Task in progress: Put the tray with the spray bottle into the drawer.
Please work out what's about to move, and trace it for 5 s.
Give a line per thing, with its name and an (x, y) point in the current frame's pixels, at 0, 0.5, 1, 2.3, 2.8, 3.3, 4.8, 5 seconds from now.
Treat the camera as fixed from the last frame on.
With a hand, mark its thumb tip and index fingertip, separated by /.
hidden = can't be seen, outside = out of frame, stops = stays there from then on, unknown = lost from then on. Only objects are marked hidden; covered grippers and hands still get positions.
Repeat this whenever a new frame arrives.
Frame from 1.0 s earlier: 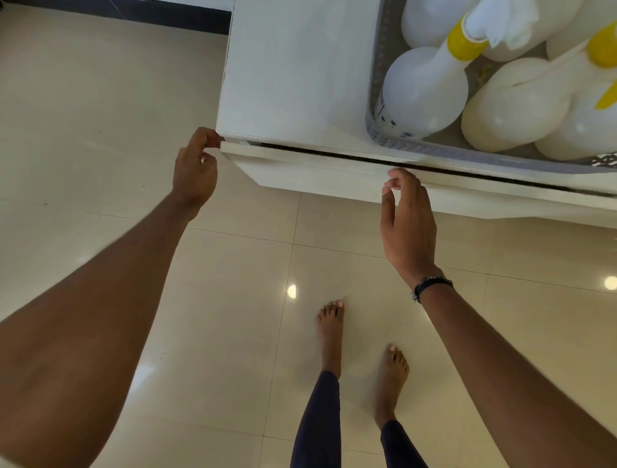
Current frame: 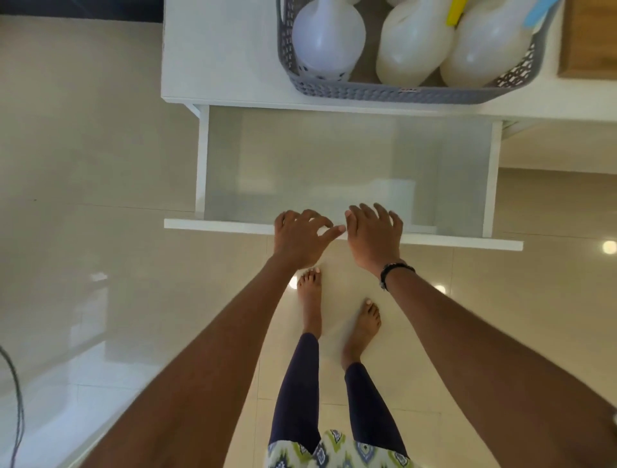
white drawer: (347, 174) (352, 208) (353, 213) (370, 192) stops
grey basket tray with spray bottles: (410, 37) (410, 37) (410, 37) outside (406, 96) (374, 217) (355, 171) (355, 171)
left hand: (340, 227)/(331, 226) (333, 282)/(324, 271) (331, 292)/(323, 279) (282, 14)/(281, 12) (271, 116)/(271, 117) (265, 219)/(268, 209) (264, 215)/(260, 200) (262, 234)/(260, 212)
right hand: (353, 213)/(352, 208) (346, 268)/(348, 255) (343, 279)/(346, 265) outside/(548, 8) (542, 118)/(536, 131) (486, 238)/(477, 230) (422, 215)/(423, 204) (444, 239)/(442, 227)

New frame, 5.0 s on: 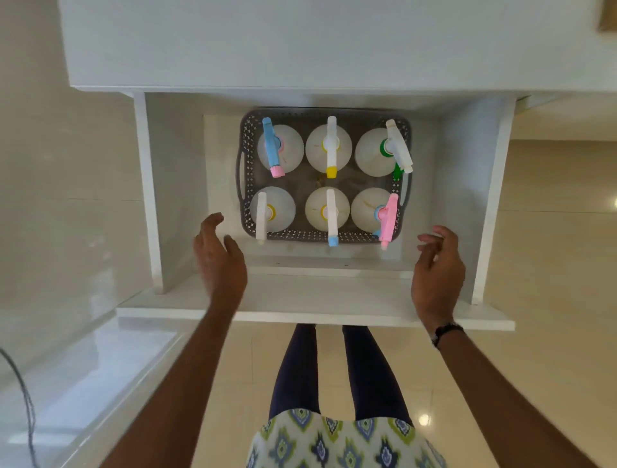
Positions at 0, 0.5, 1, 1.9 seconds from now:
white drawer: (323, 212) (316, 221) (316, 205) (315, 133)
left hand: (226, 243)/(221, 217) (307, 269)/(297, 242) (304, 247)/(296, 217) (303, 123)/(301, 89)
right hand: (436, 243)/(434, 228) (340, 265)/(343, 244) (340, 241)/(344, 218) (344, 111)/(354, 68)

